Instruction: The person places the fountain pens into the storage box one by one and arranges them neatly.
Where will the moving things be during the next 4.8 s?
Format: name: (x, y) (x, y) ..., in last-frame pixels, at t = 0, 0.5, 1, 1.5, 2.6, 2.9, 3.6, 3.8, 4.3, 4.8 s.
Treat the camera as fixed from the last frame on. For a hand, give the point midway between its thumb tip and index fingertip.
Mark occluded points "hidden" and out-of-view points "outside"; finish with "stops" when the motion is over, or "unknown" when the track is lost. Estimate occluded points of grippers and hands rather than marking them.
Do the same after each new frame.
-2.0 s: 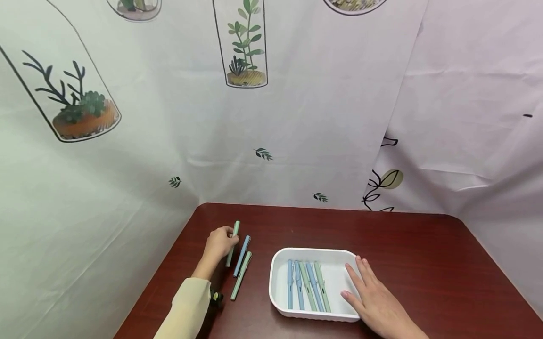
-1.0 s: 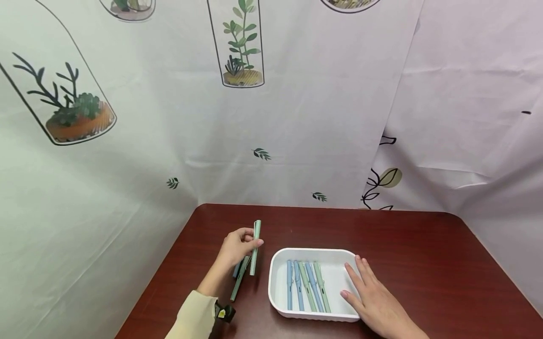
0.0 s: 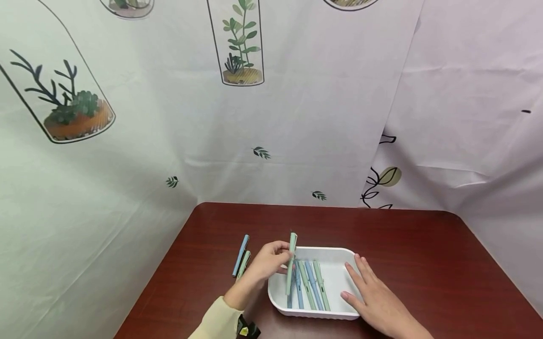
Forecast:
light green fountain pen: (291, 264) (302, 268) (317, 272) (327, 279) (340, 284) stops
left hand: (290, 255) (302, 261) (315, 262) (326, 268) (339, 275) (343, 279) (339, 281) (336, 279) (320, 269) (294, 256)

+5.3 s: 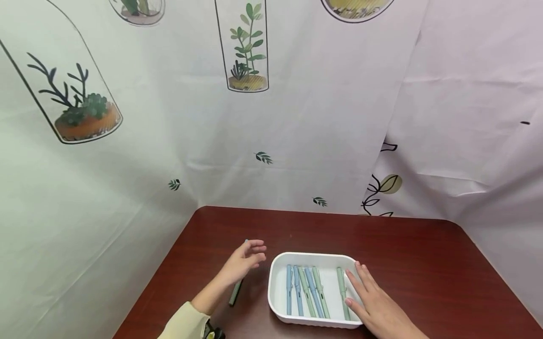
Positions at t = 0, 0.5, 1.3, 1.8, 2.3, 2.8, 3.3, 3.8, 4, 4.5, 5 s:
light blue fountain pen: (240, 260) (240, 260) (240, 260) (240, 261) (239, 259) (249, 257) (258, 255) (265, 256) (268, 256) (281, 262) (299, 272)
left hand: (260, 252) (238, 242) (234, 250) (234, 254) (233, 255) (245, 255) (256, 251) (262, 247) (266, 248) (278, 254) (297, 265)

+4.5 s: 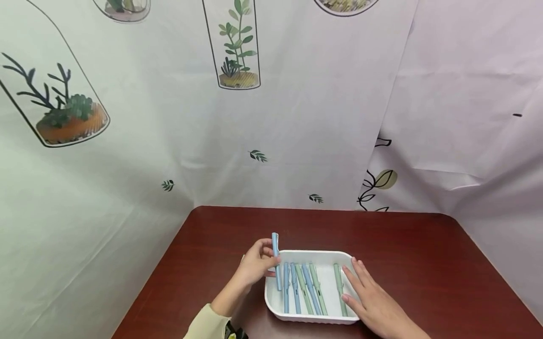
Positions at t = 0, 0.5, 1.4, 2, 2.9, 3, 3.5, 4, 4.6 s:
light blue fountain pen: (277, 262) (296, 271) (323, 281) (328, 285) (331, 287) stops
left hand: (274, 253) (293, 264) (322, 274) (327, 278) (329, 285) (329, 286) (318, 270) (281, 257) (248, 256)

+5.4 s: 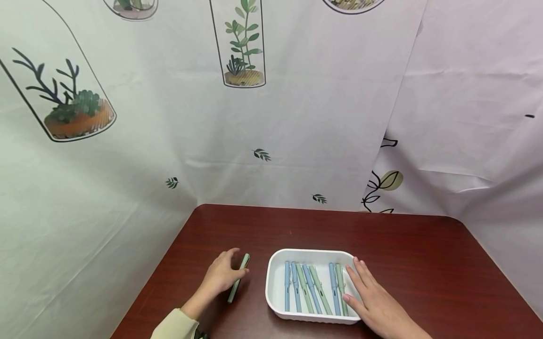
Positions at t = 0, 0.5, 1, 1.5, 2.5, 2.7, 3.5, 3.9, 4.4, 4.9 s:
light green fountain pen: (238, 278) (238, 278) (239, 278) (240, 274) (257, 274) (260, 276) (284, 272) (291, 273) (304, 271) (314, 277)
left hand: (237, 263) (237, 270) (237, 275) (237, 276) (256, 275) (260, 276) (284, 273) (292, 276) (305, 272) (313, 277)

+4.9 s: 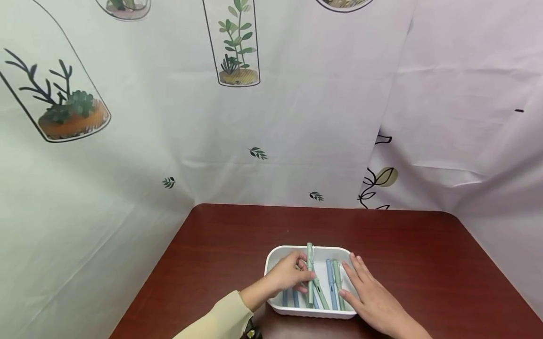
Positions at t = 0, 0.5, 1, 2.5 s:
light green fountain pen: (311, 273) (316, 279) (317, 282) (326, 284)
left hand: (311, 273) (317, 281) (318, 287) (323, 285)

